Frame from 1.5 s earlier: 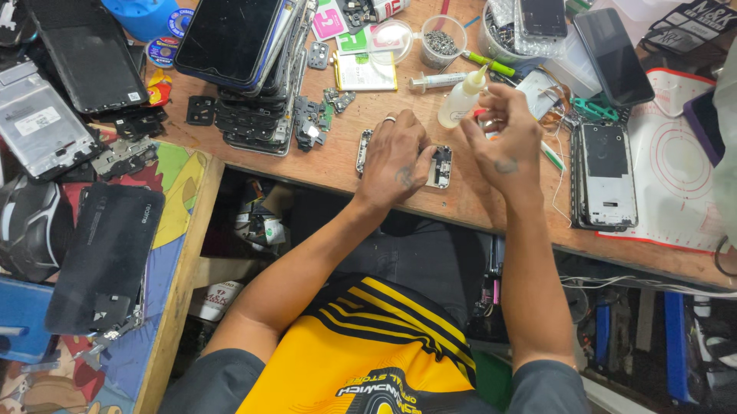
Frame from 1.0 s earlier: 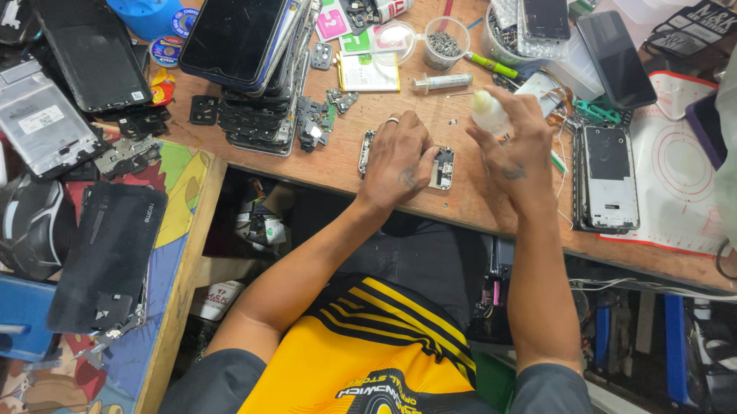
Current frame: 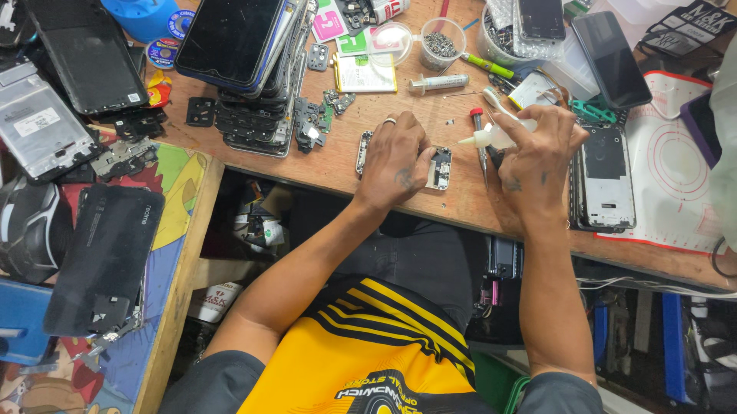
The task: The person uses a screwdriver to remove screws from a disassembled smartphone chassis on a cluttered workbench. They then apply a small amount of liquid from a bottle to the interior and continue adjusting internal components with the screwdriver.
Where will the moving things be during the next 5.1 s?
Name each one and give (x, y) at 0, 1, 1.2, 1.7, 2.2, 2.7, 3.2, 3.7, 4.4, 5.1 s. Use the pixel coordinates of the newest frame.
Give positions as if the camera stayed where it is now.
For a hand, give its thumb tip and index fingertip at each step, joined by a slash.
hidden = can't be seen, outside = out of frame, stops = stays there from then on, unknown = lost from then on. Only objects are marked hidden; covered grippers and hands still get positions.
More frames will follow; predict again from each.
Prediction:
small translucent squeeze bottle with yellow nozzle: (499, 136) (504, 132) (510, 124) (464, 101) (454, 106) stops
left hand: (431, 154)/(424, 150) (430, 154)/(422, 151) (431, 153)/(422, 150) (431, 154)/(424, 152) (428, 155)/(423, 153) (427, 154)/(421, 152) (429, 153)/(422, 153) (427, 163)/(426, 149) (424, 172)/(424, 143) (421, 172)/(424, 144)
right hand: (516, 147)/(496, 121) (521, 144)/(499, 117) (517, 137)/(513, 108) (435, 118)/(463, 101) (448, 123)/(474, 102) (444, 166)/(434, 145) (439, 153)/(436, 143) (435, 155)/(439, 149) stops

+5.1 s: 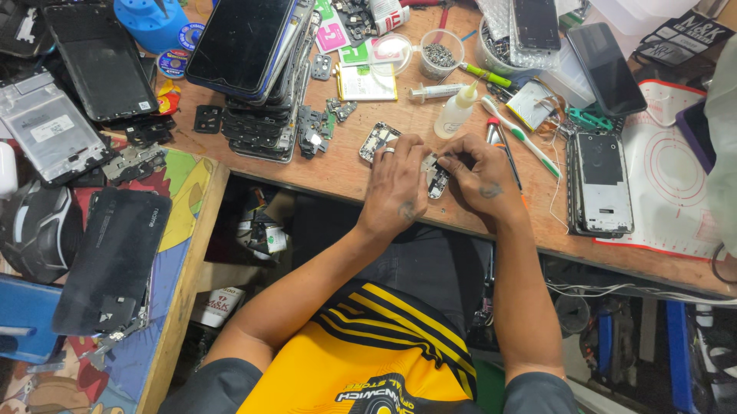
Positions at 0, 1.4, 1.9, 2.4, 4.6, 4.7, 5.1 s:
precision screwdriver with red cap: (492, 131) (492, 131) (492, 131) (492, 131) (491, 124) (494, 118) (508, 104)
left hand: (424, 176)/(426, 149) (424, 177)/(428, 158) (421, 175)/(422, 164) (422, 175)/(423, 164) unknown
right hand: (440, 161)/(443, 156) (441, 157)/(447, 153) (443, 179)/(453, 170) (450, 172)/(453, 164) (476, 148)/(490, 141) stops

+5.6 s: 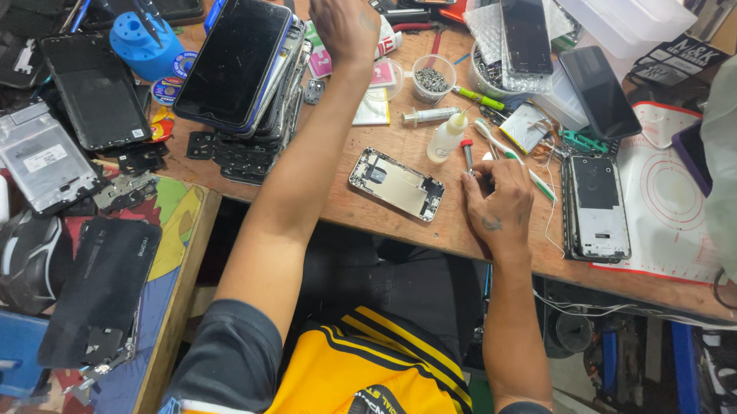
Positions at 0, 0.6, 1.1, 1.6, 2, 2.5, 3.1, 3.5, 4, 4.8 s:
left hand: outside (367, 36)/(355, 1) (347, 39)/(335, 7) (339, 15)/outside (342, 4)/outside (352, 24)/outside outside outside outside (420, 189)/(418, 176)
right hand: (465, 176)/(476, 171) (463, 180)/(476, 174) (462, 180)/(475, 175) (464, 180)/(476, 175) (465, 181)/(476, 174) (464, 180)/(477, 176) (464, 181)/(476, 175) (465, 180)/(478, 175) (465, 181)/(477, 175) (477, 169)/(486, 154)

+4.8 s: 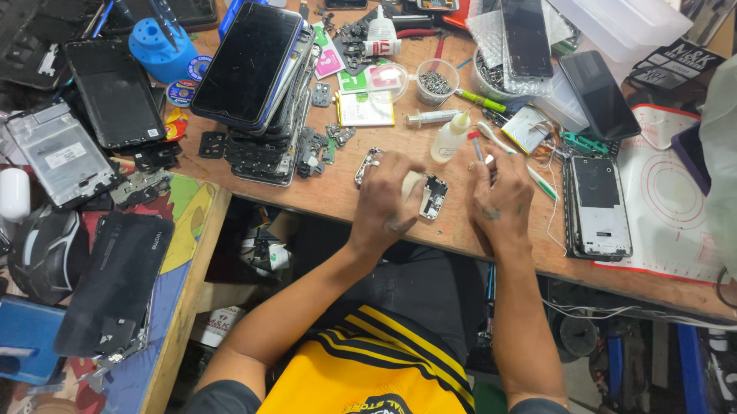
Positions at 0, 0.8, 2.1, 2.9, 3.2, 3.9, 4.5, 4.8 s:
precision screwdriver with red cap: (479, 155) (473, 164) (497, 160) (482, 175) (465, 185) (463, 193) (466, 189) (459, 191)
left hand: (422, 181)/(420, 169) (371, 46)/(355, 12) (373, 56)/(366, 30) (430, 207)/(421, 181) (420, 207)/(421, 189) (418, 207)/(425, 194) stops
right hand: (478, 164)/(487, 150) (473, 172)/(477, 165) (486, 166)/(497, 164) (469, 176)/(521, 153) (455, 188)/(490, 163) (450, 197)/(485, 172) (451, 195)/(488, 169) (445, 197)/(480, 172)

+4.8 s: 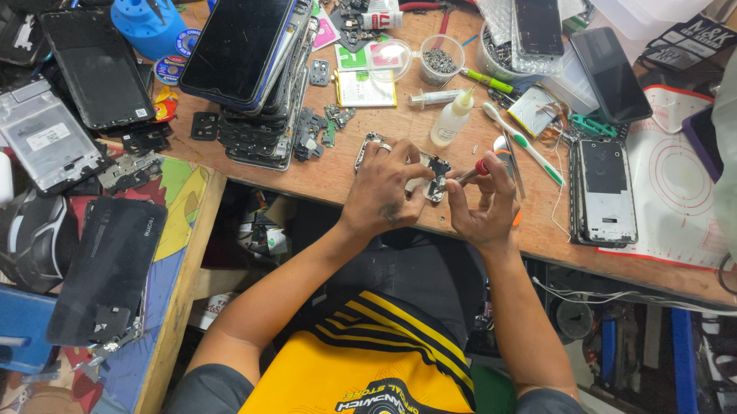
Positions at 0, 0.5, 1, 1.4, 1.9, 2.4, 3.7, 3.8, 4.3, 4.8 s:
precision screwdriver with red cap: (465, 177) (465, 179) (467, 177) (475, 174) (478, 171) (479, 172) (488, 164) (486, 165) stops
left hand: (420, 193)/(430, 179) (421, 192)/(430, 179) (413, 157)/(418, 149) (375, 14)/outside (363, 1)/outside (366, 3)/outside (437, 190)/(434, 176) stops
right hand: (450, 183)/(487, 157) (448, 184)/(486, 158) (450, 183)/(492, 156) (457, 180)/(499, 152) (459, 178)/(501, 150) (460, 179)/(501, 151) (478, 169)/(535, 138) (475, 167)/(531, 137) (472, 171)/(512, 143) (471, 169)/(509, 142)

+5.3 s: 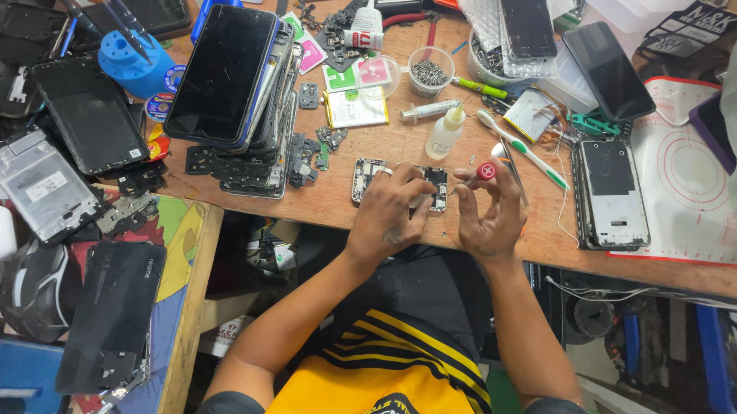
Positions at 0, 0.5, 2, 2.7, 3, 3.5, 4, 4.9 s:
left hand: (429, 203)/(431, 193) (426, 197)/(430, 192) (435, 214)/(426, 187) (434, 215)/(428, 191) (430, 216)/(428, 189) (419, 216)/(429, 188) (418, 217)/(426, 188) (421, 210)/(416, 187)
right hand: (460, 187)/(495, 157) (462, 187)/(486, 165) (463, 182)/(504, 155) (466, 175)/(507, 145) (459, 190)/(493, 162) (454, 192)/(488, 164) (465, 185)/(507, 156) (466, 176)/(512, 146)

